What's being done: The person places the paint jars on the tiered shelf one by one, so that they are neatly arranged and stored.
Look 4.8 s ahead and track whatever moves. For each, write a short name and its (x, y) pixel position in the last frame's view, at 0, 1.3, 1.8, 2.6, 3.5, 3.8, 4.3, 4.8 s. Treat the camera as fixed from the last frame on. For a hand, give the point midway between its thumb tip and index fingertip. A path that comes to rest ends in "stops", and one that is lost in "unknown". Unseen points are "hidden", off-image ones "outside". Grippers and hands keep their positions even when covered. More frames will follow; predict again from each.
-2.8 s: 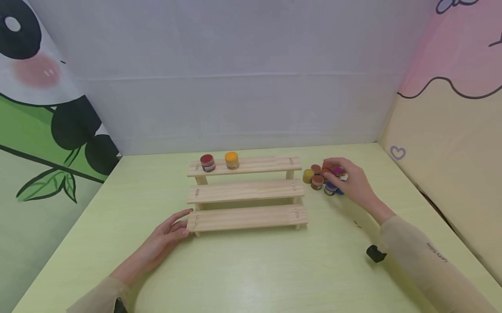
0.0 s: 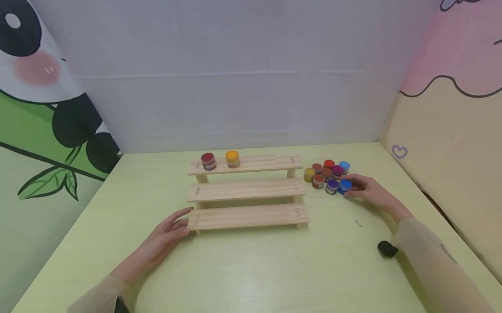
blue paint jar: (345, 187) (345, 187) (345, 185) (340, 171) (324, 162) (319, 160) (315, 155) (311, 154)
right hand: (334, 185) (336, 185) (336, 182) (332, 170) (314, 162) (310, 159) (307, 154) (302, 152)

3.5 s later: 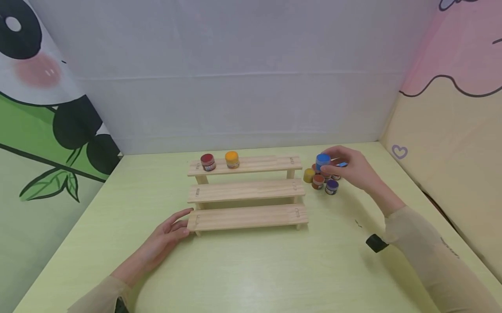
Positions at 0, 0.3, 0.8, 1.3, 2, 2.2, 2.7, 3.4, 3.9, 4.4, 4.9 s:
blue paint jar: (323, 163) (318, 160) (314, 156) (310, 154) (298, 152) (291, 152) (276, 152) (263, 153) (261, 157) stops
right hand: (313, 162) (310, 159) (306, 155) (301, 153) (289, 151) (283, 151) (269, 151) (256, 151) (253, 155) stops

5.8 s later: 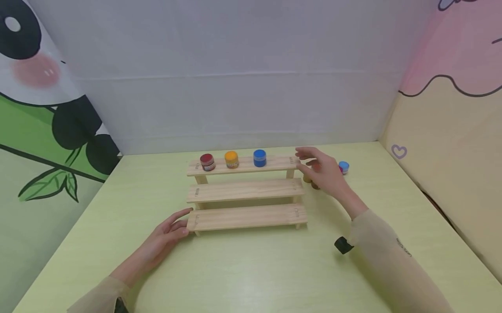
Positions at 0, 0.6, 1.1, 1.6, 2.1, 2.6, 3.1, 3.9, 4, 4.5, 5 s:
dark purple paint jar: (331, 187) (331, 187) (331, 187) (330, 187) (331, 187) (331, 186) (332, 176) (320, 162) (319, 160) (312, 155) (304, 154)
right hand: (289, 158) (308, 172) (316, 179) (318, 183) (320, 185) (321, 184) (320, 177) (310, 160) (307, 158) (301, 152) (292, 152)

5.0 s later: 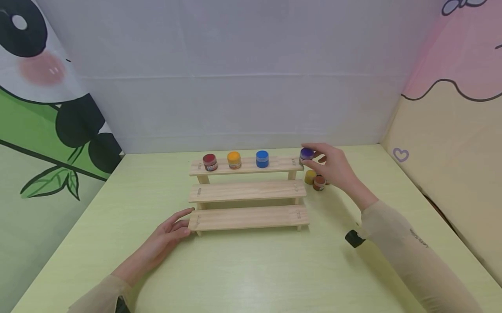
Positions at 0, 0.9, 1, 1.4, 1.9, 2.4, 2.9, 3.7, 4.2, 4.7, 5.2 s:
dark purple paint jar: (307, 156) (293, 157) stops
right hand: (295, 154) (282, 155) (281, 156) (279, 156) (280, 157) (280, 157) (282, 156) (295, 158) (303, 165) (308, 174) (308, 181)

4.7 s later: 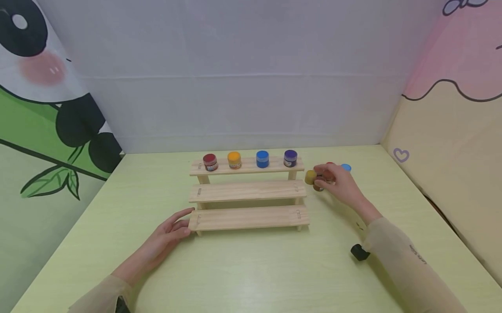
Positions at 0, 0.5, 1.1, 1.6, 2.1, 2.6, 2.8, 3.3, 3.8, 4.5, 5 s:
reddish-brown paint jar: (318, 184) (320, 184) (321, 190) (321, 192) (321, 193) (322, 190) (321, 188) (319, 183) (311, 183) (290, 185) (272, 185)
right hand: (309, 175) (309, 181) (311, 189) (312, 192) (311, 194) (311, 191) (312, 189) (309, 185) (301, 184) (280, 186) (263, 185)

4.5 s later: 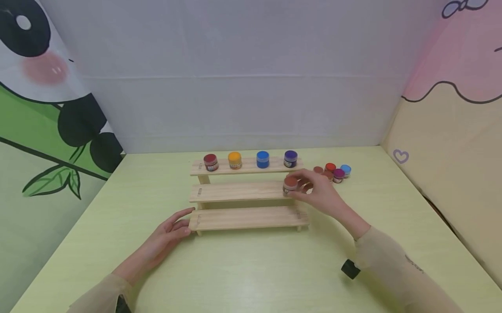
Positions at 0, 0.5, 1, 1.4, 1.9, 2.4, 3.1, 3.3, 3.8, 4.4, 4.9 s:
reddish-brown paint jar: (290, 185) (272, 185) (252, 184) (235, 185) (219, 186) (211, 190) stops
right hand: (280, 186) (263, 185) (243, 185) (227, 186) (211, 185) (204, 189) unknown

